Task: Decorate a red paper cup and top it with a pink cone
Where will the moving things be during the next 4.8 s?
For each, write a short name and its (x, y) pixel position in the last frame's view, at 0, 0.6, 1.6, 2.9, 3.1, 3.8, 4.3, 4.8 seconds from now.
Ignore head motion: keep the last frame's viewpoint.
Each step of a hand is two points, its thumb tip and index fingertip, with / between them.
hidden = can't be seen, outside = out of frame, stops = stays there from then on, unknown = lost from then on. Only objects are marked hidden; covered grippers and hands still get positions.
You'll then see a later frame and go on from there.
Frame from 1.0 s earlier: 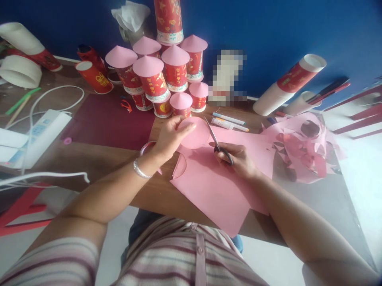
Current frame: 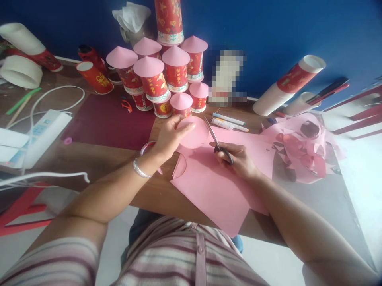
pink paper circle: (194, 133) (194, 133) (194, 137) (195, 136) (195, 136) (200, 136) (204, 142) (198, 140)
black-handled scissors: (217, 146) (217, 146) (217, 146) (217, 146) (217, 145) (223, 138) (224, 138) (220, 142)
left hand: (196, 124)/(190, 127) (197, 125)/(192, 128) (201, 130)/(195, 130) (200, 130)/(195, 130) (200, 128)/(195, 129) (202, 132)/(196, 127) (207, 140)/(202, 134) (206, 136)/(205, 131)
right hand: (216, 151)/(208, 145) (217, 153)/(209, 145) (216, 154)/(209, 145) (216, 153)/(208, 145) (216, 151)/(209, 145) (220, 149)/(215, 137) (217, 148)/(217, 137) (217, 150)/(212, 141)

